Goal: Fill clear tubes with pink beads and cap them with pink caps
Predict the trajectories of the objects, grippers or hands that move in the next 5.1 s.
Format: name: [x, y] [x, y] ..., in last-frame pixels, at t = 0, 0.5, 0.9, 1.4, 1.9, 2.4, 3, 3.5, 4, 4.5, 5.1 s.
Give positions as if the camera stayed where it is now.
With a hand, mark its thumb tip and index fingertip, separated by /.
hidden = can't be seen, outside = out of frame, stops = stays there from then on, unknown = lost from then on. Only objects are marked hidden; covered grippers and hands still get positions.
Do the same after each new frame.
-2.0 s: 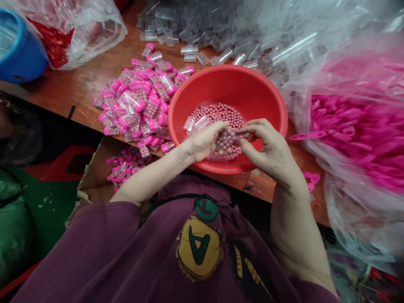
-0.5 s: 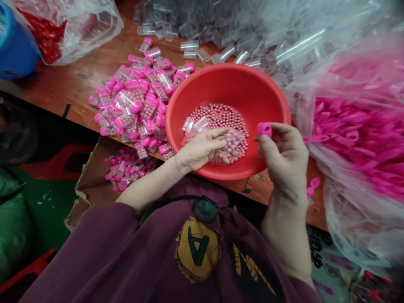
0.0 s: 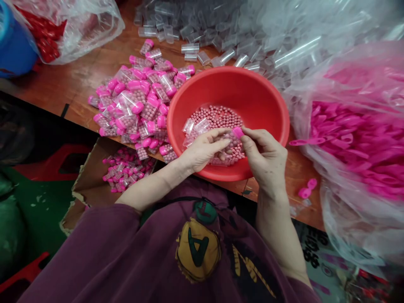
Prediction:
clear tube of pink beads: [227, 141] [223, 146] [231, 150] [232, 149] [149, 84] [138, 94] stops
pink cap: [237, 133] [228, 137] [238, 140] [238, 140] [152, 74] [129, 90] stops
clear tube of pink beads: hidden hidden hidden hidden hidden [222, 128] [228, 106] [238, 125] [270, 136] [247, 140] [237, 144]
pink cap: hidden hidden hidden hidden hidden hidden hidden hidden [325, 145] [350, 128] [253, 132]
left hand: [236, 138]/[234, 132] [239, 138]/[231, 137] [249, 144]/[238, 140] [251, 139]/[238, 139] [161, 80]/[152, 64] [226, 132]/[229, 123] [229, 118]/[239, 103] [234, 125]/[236, 130] [270, 148]/[274, 139] [252, 144]/[255, 136] [245, 145]/[244, 142]
right hand: [240, 136]/[237, 130] [235, 147]/[225, 137] [244, 141]/[244, 135] [221, 149]/[233, 135] [236, 135]/[236, 123] [229, 134]/[222, 127] [269, 136]/[269, 118] [260, 159]/[264, 145] [303, 148]/[306, 137] [326, 127]/[342, 127] [247, 139]/[255, 139]

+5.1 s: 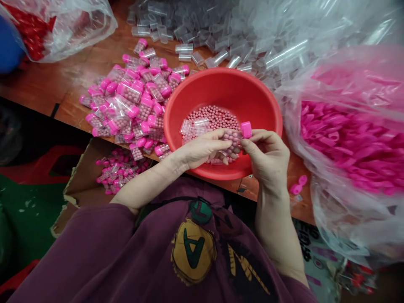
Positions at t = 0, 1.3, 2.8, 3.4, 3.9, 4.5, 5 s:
pink cap: [246, 130] [256, 133] [242, 135] [236, 141] [232, 133] stops
left hand: [238, 143]/[238, 140] [236, 142]/[236, 137] [235, 143]/[234, 141] [236, 144]/[235, 146] [233, 137]/[232, 134] [232, 138]/[234, 134] [235, 136]/[232, 137]
right hand: [241, 137]/[248, 137] [249, 140]/[250, 125] [243, 141]/[240, 132] [238, 142]/[235, 135] [237, 134]/[233, 131] [238, 135]/[234, 135] [239, 137]/[234, 134]

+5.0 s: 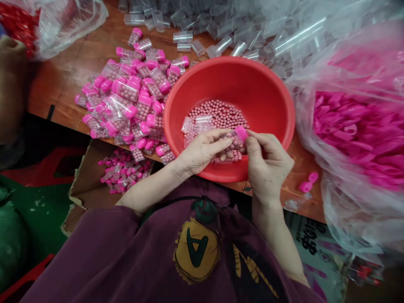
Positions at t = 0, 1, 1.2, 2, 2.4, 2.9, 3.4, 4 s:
clear tube of pink beads: [232, 142] [229, 146] [231, 147] [230, 147] [232, 150] [234, 139] [232, 141] [117, 67]
pink cap: [241, 134] [235, 135] [235, 135] [233, 135] [235, 140] [240, 127] [238, 131] [119, 55]
left hand: [242, 137]/[238, 136] [243, 140]/[236, 136] [243, 139]/[234, 136] [252, 142]/[236, 137] [255, 144]/[237, 144] [242, 130]/[235, 122] [240, 137]/[233, 122] [129, 63]/[109, 39]
right hand: [247, 136]/[240, 133] [237, 142]/[238, 133] [220, 151]/[235, 125] [216, 148]/[233, 127] [217, 151]/[230, 139] [220, 153]/[238, 119] [225, 148]/[238, 125] [224, 126]/[219, 119]

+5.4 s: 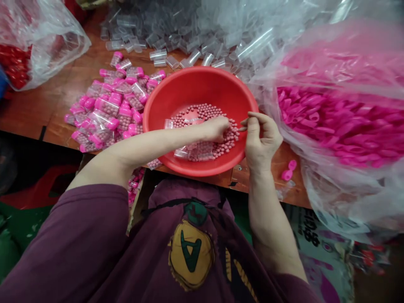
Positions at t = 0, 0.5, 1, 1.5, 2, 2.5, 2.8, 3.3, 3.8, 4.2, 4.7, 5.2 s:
clear tube of pink beads: [226, 131] [211, 135] [199, 139] [196, 139] [200, 141] [205, 137] [202, 135] [201, 136] [203, 148] [200, 141] [202, 140] [206, 143]
pink cap: [289, 171] [289, 171] [289, 171] [289, 171] [288, 169] [213, 118] [196, 122] [197, 125] [207, 140] [204, 129] [205, 130] [208, 133]
left hand: [222, 139]/[224, 139] [211, 137]/[215, 132] [200, 138]/[204, 137] [198, 134]/[200, 129] [204, 126]/[202, 134] [207, 134]/[207, 130] [205, 131]/[207, 129] [206, 134]/[207, 129] [217, 144]/[214, 143] [207, 129]/[206, 132] [209, 128]/[207, 136] [211, 133]/[208, 137]
right hand: [253, 117]/[243, 112] [224, 126]/[215, 115] [200, 142]/[199, 133] [205, 139]/[206, 135] [284, 171]/[285, 169] [219, 130]/[223, 123] [206, 131]/[205, 128] [206, 133]/[204, 132] [213, 121]/[206, 118] [193, 153]/[205, 122] [193, 148]/[204, 124] [197, 148]/[208, 125]

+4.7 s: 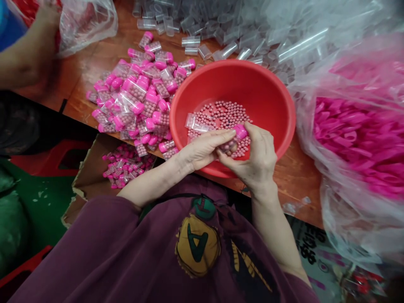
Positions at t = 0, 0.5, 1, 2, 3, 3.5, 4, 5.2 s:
clear tube of pink beads: [231, 141] [233, 145] [233, 142] [233, 142] [162, 99] [121, 74] stops
pink cap: [241, 132] [240, 136] [240, 133] [237, 131] [161, 88] [119, 63] stops
clear tube of pink beads: hidden hidden hidden hidden [204, 128] [212, 126] [203, 120] [246, 131]
left hand: [245, 130]/[237, 138] [242, 136]/[237, 140] [238, 133]/[241, 140] [237, 133]/[247, 138] unknown
right hand: [218, 148]/[236, 124] [220, 148]/[238, 126] [220, 149]/[237, 123] [221, 144]/[234, 131] [227, 127]/[225, 117] [219, 125]/[217, 127] [224, 144]/[224, 132] [236, 148]/[227, 146]

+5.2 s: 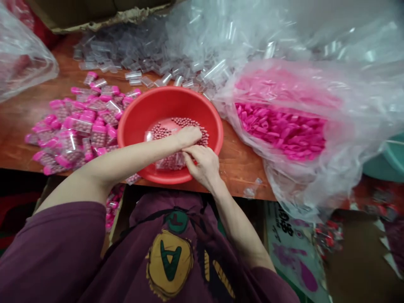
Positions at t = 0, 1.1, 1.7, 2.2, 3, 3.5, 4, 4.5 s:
clear tube of pink beads: [198, 136] [177, 141] [183, 145] [182, 145] [180, 149] stops
pink cap: hidden hidden [188, 133] [192, 132] [184, 139] [180, 139] [177, 140] [181, 140]
left hand: [201, 137]/[200, 140] [175, 139]/[180, 133] [179, 143]/[182, 139] [180, 143]/[184, 140] [175, 136]/[184, 139] [182, 140]/[181, 139] stops
right hand: [185, 153]/[180, 153] [266, 120]/[267, 118] [186, 137]/[190, 129] [192, 135]/[190, 130] [188, 141]/[184, 138] [183, 140]/[181, 138] [182, 143]/[178, 141] [186, 143]/[188, 131]

